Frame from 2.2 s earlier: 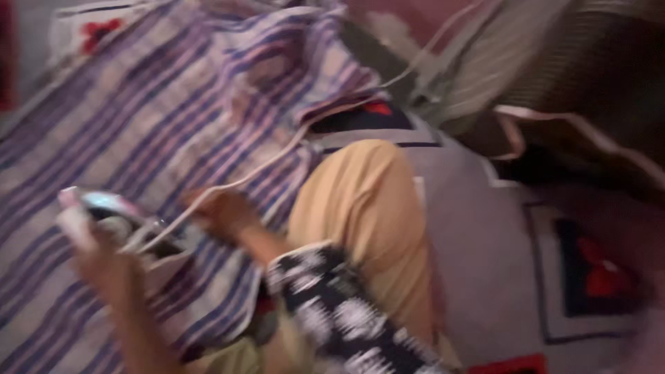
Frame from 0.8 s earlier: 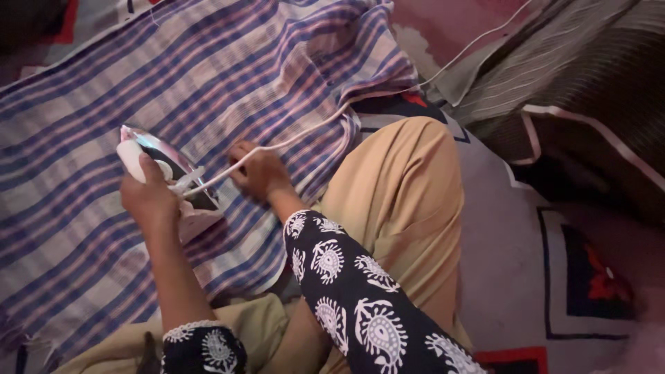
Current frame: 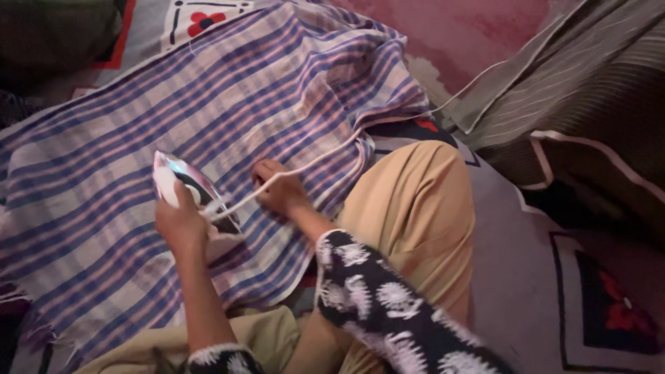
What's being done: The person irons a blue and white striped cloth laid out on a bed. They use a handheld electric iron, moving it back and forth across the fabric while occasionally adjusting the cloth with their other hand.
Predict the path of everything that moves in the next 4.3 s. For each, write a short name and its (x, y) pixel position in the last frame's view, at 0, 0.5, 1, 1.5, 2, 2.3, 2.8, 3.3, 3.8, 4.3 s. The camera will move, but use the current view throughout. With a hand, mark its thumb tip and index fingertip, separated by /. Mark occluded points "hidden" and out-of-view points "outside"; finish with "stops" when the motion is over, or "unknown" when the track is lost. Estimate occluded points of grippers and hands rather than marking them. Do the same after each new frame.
white and pink electric iron: (197, 204) (189, 201) (196, 216) (185, 197) (162, 199) (168, 193) (117, 205) (78, 181) (114, 205) (106, 204)
left hand: (180, 179)/(184, 194) (165, 179)/(174, 198) (172, 199)/(183, 215) (152, 181)/(169, 190) (35, 304)/(26, 325) (58, 277)/(39, 288) (59, 263)/(16, 270) (59, 275)/(34, 279) (68, 281)/(36, 285) (66, 277)/(23, 288)
right hand: (257, 182)/(258, 176) (256, 194)/(253, 186) (246, 195)/(243, 178) (237, 208)/(234, 195) (212, 259)/(204, 254) (144, 181)/(175, 146) (52, 207)/(54, 200) (7, 161)/(13, 163) (56, 197)/(57, 196) (47, 190)/(50, 188)

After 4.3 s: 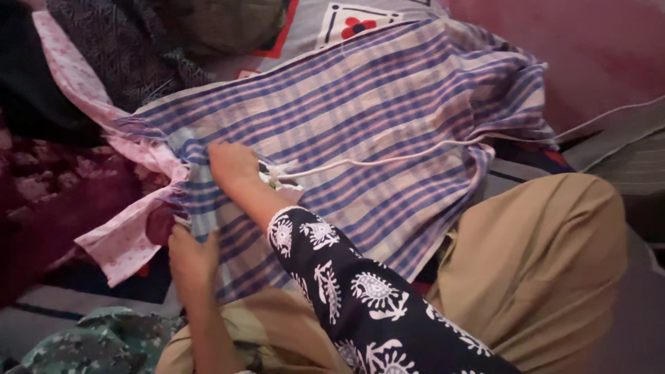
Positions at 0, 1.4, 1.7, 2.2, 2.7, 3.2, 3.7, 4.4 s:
white and pink electric iron: (253, 177) (264, 186) (260, 181) (234, 149) (246, 168) (265, 196) (254, 182) (245, 175)
left hand: (217, 231)/(186, 231) (227, 234)/(195, 233) (228, 230)/(197, 230) (227, 225)/(197, 227) (218, 220)/(186, 215) (217, 231)/(178, 207) (224, 229)/(185, 211) (226, 229)/(193, 213)
right hand: (219, 155)/(219, 154) (229, 179)/(225, 164) (218, 162)/(227, 159) (190, 133)/(202, 127) (208, 147)/(211, 147) (227, 180)/(226, 178) (218, 163)/(219, 163) (211, 159)/(209, 156)

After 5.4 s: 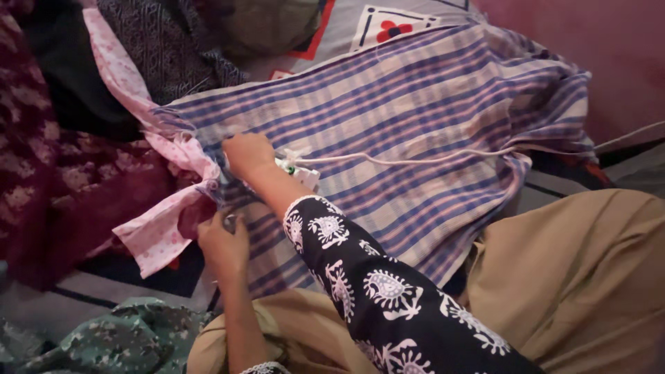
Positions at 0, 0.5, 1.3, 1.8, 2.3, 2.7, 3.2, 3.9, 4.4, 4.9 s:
white and pink electric iron: (268, 171) (266, 170) (288, 191) (295, 199) (283, 185) (274, 180) (282, 191) (318, 237) (308, 230) (289, 204)
left hand: (241, 218)/(228, 210) (241, 218)/(217, 213) (237, 221)/(214, 216) (237, 220)/(213, 217) (247, 222)/(221, 215) (249, 219)/(221, 214) (234, 214)/(218, 217) (231, 221)/(217, 220) (239, 222)/(217, 218) (241, 220)/(218, 215)
right hand: (234, 154)/(233, 153) (228, 157)/(227, 153) (262, 204)/(244, 188) (272, 222)/(257, 200) (247, 185)/(253, 176) (246, 169)/(246, 166) (250, 201)/(245, 180) (292, 250)/(283, 246) (271, 241)/(274, 228) (250, 190)/(260, 184)

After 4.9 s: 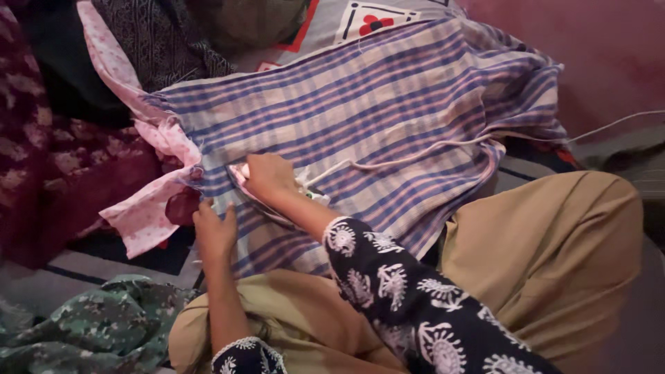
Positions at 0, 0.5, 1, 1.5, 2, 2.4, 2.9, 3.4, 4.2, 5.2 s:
white and pink electric iron: (279, 190) (259, 171) (243, 149) (233, 145) (229, 147) (246, 167) (285, 201) (298, 212) (295, 213) (283, 191)
left hand: (232, 206)/(209, 201) (238, 203)/(211, 199) (242, 200)/(212, 192) (244, 199)/(215, 190) (245, 202)/(221, 189) (240, 215)/(220, 196) (244, 212)/(220, 198) (263, 214)/(238, 200) (263, 217)/(243, 200) (262, 210)/(247, 199)
right hand: (240, 176)/(251, 171) (232, 144)/(237, 145) (218, 125)/(219, 125) (205, 123)/(207, 121) (199, 126)/(199, 123) (215, 148)/(218, 147) (241, 180)/(251, 185) (253, 193)/(261, 195) (252, 195)/(258, 194) (250, 169)/(253, 162)

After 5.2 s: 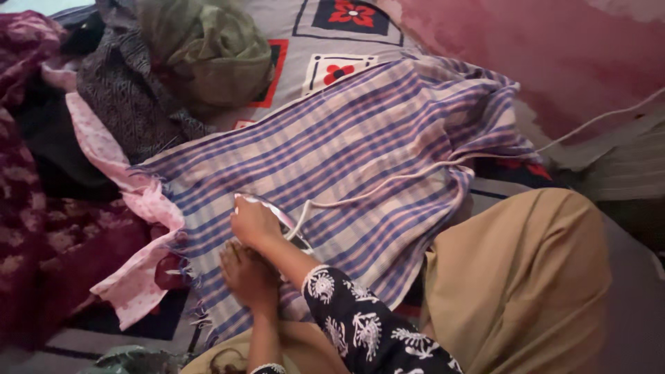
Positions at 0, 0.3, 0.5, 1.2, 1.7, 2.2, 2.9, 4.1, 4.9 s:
white and pink electric iron: (270, 229) (264, 226) (260, 226) (287, 235) (301, 192) (296, 182) (309, 211) (287, 188) (309, 216)
left hand: (252, 251)/(236, 241) (249, 249)/(235, 241) (248, 250)/(236, 242) (261, 253)/(243, 243) (259, 246)/(236, 236) (258, 244)/(234, 236) (265, 249)/(243, 238) (272, 236)/(250, 224) (281, 245)/(261, 230)
right hand: (234, 212)/(238, 205) (231, 202)/(230, 201) (231, 202)/(232, 203) (261, 209)/(262, 205) (287, 156)/(285, 156) (278, 147)/(277, 149) (286, 182)/(284, 182) (268, 157)/(268, 155) (287, 189)/(288, 188)

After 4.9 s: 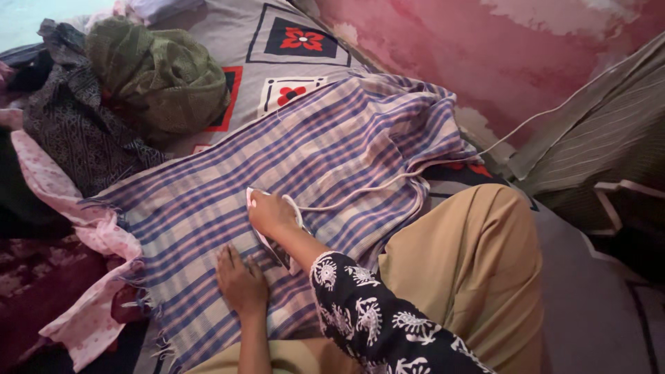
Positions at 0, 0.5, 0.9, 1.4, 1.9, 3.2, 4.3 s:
white and pink electric iron: (275, 226) (262, 215) (251, 199) (254, 203) (279, 234) (294, 254) (275, 205)
left hand: (250, 257)/(229, 245) (249, 252)/(229, 238) (247, 246)/(228, 236) (246, 249)/(228, 237) (252, 257)/(234, 246) (296, 258)/(275, 237) (299, 217)/(268, 204)
right hand: (251, 201)/(253, 200) (242, 186)/(241, 183) (230, 169)/(233, 165) (229, 174)/(229, 169) (252, 207)/(254, 207) (264, 230)/(265, 228) (326, 213)/(328, 201)

